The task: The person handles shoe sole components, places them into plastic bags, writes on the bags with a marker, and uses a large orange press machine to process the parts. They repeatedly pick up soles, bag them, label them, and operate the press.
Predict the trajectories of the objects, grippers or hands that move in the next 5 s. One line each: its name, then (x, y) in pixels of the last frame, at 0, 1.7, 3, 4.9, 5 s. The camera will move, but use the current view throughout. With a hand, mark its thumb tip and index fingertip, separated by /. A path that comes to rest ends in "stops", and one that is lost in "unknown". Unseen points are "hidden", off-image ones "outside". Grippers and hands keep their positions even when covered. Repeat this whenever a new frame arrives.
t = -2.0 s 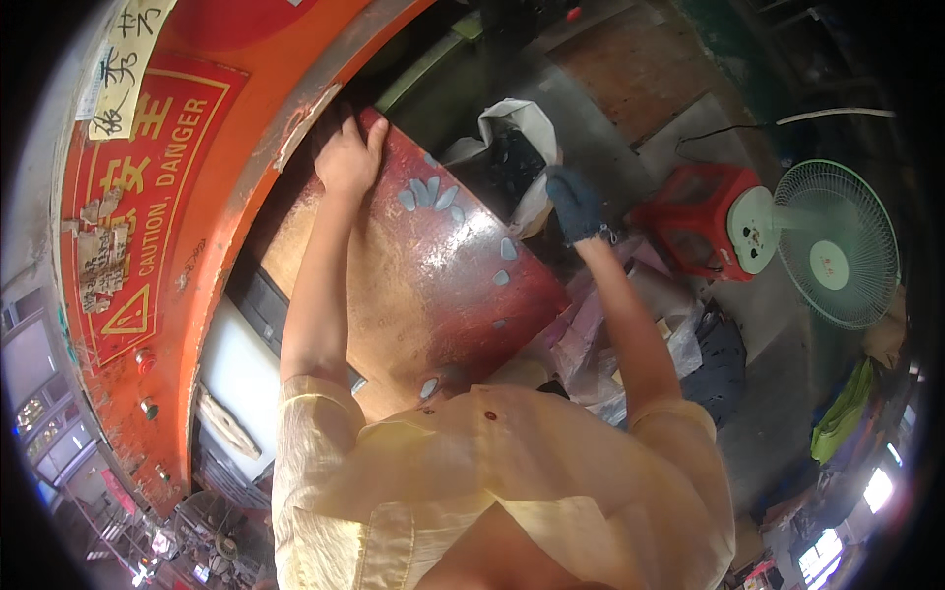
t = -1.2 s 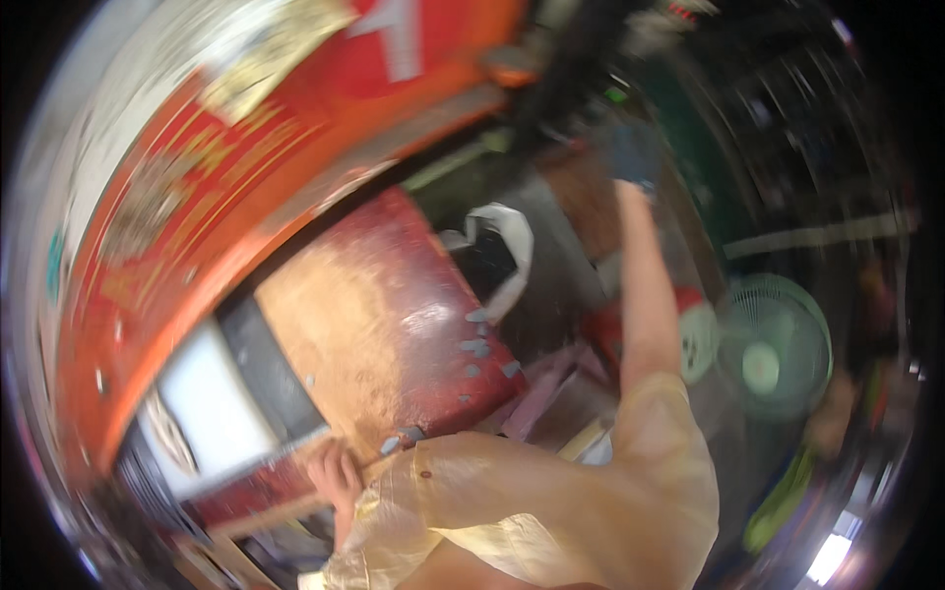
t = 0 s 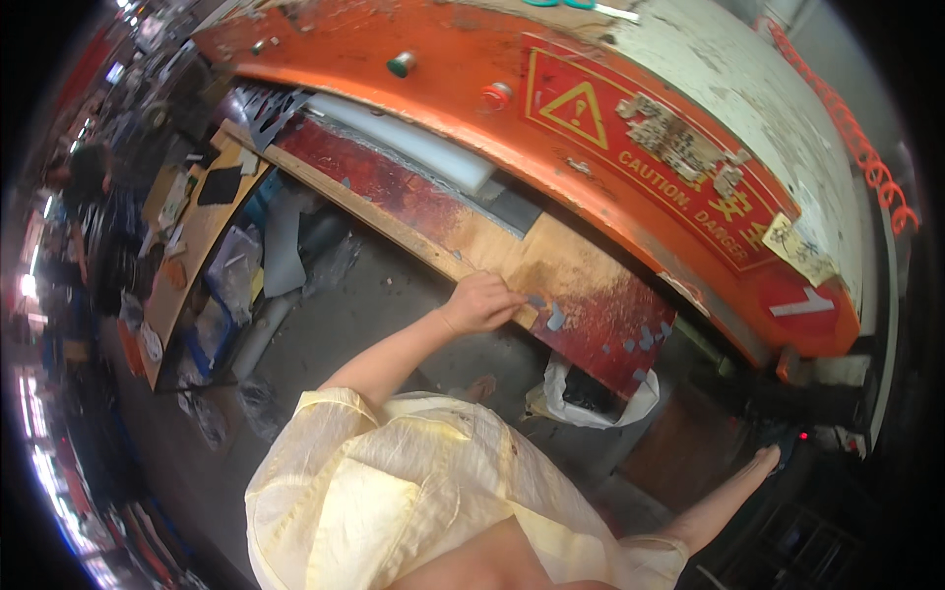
red wooden sliding press tray: (487, 243) (528, 237) (546, 243) stops
left hand: (512, 305)/(522, 299) (563, 282)/(566, 247) (612, 434)/(635, 418) (594, 397)/(601, 400) (597, 397)/(603, 400)
right hand: (795, 415)/(791, 416) (777, 400)/(770, 408) (561, 443)/(549, 446) (711, 416)/(716, 413) (708, 410)/(710, 400)

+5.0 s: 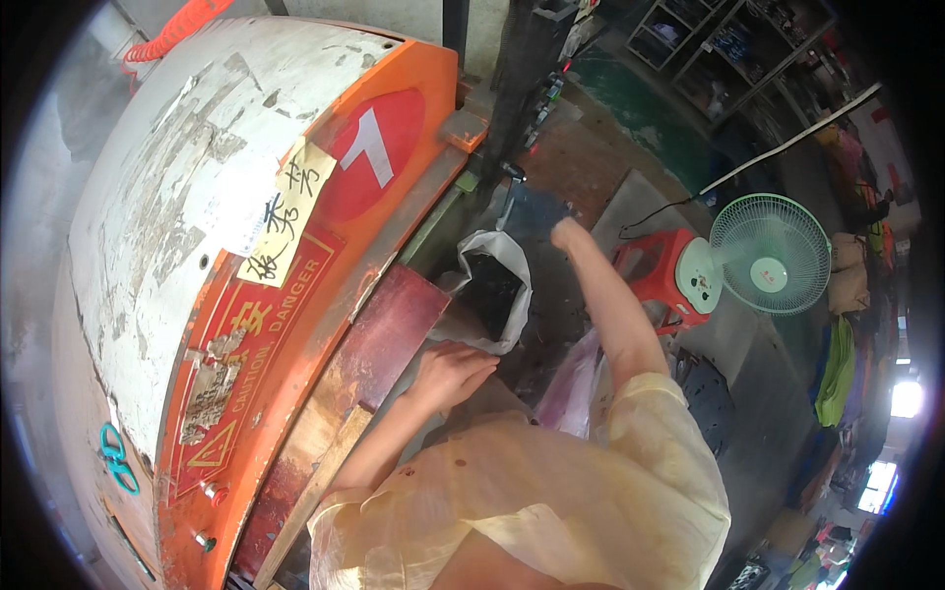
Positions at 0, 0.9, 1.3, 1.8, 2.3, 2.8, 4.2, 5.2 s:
red wooden sliding press tray: (337, 416) (337, 416) (337, 416) (337, 416) (337, 416) (337, 416) (244, 506) (312, 526)
left hand: (488, 370)/(491, 363) (534, 244)/(528, 214) (559, 206)/(564, 193) (572, 189)/(569, 182) (568, 253)/(564, 248) (455, 365)/(449, 366) outside outside
right hand: (519, 202)/(508, 196) (519, 218)/(511, 207) (494, 215)/(491, 204) (488, 246)/(487, 235) (547, 162)/(547, 151) (563, 168)/(564, 167) (272, 509)/(253, 494) (381, 565)/(364, 562)

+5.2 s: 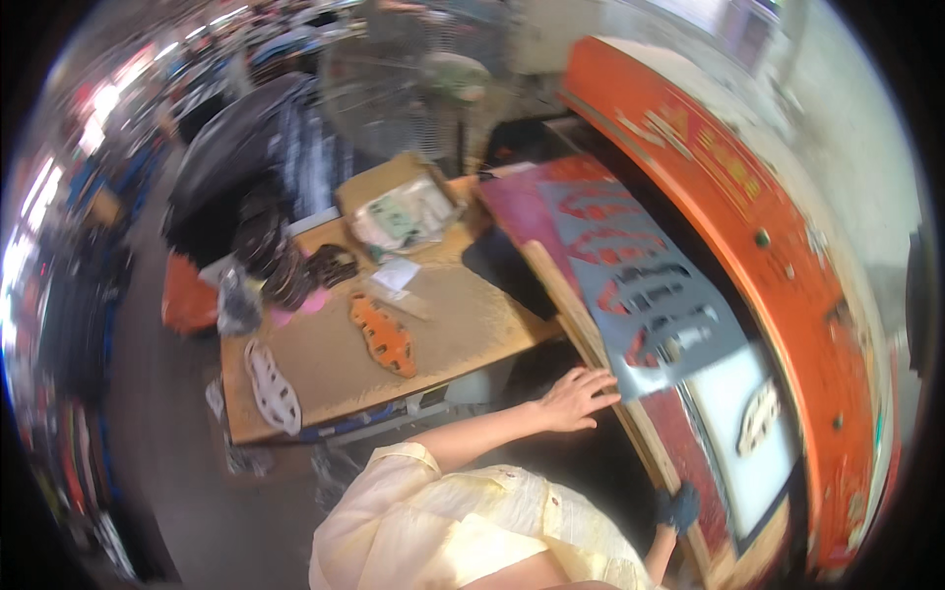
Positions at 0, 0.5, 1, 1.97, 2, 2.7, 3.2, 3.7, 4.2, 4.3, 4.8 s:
red wooden sliding press tray: (664, 406) (618, 430) (621, 469) (621, 469) (621, 469) (621, 469) (621, 469) (621, 469) (621, 469) (637, 483) (639, 473)
cream sole-shaped cutting die: (758, 417) (758, 417) (757, 411) (755, 582) stops
grey sheet with sole cutouts: (642, 288) (642, 288) (642, 288) (662, 272) (659, 269) (667, 307) stops
left hand: (593, 425)/(618, 396) (588, 446)/(608, 428) (584, 445)/(598, 421) (640, 265)/(629, 256) (641, 269)/(633, 260) (655, 399)/(649, 408) (643, 388)/(640, 393) (649, 393)/(646, 394) (651, 481)/(645, 479) stops
right hand: (662, 492)/(683, 484) (676, 494)/(686, 485) (730, 405)/(763, 407) (747, 558)/(753, 563) (746, 549)/(752, 551) (737, 536)/(737, 537) (735, 565)/(732, 559) (751, 556)/(743, 550) (748, 546)/(741, 554) stops

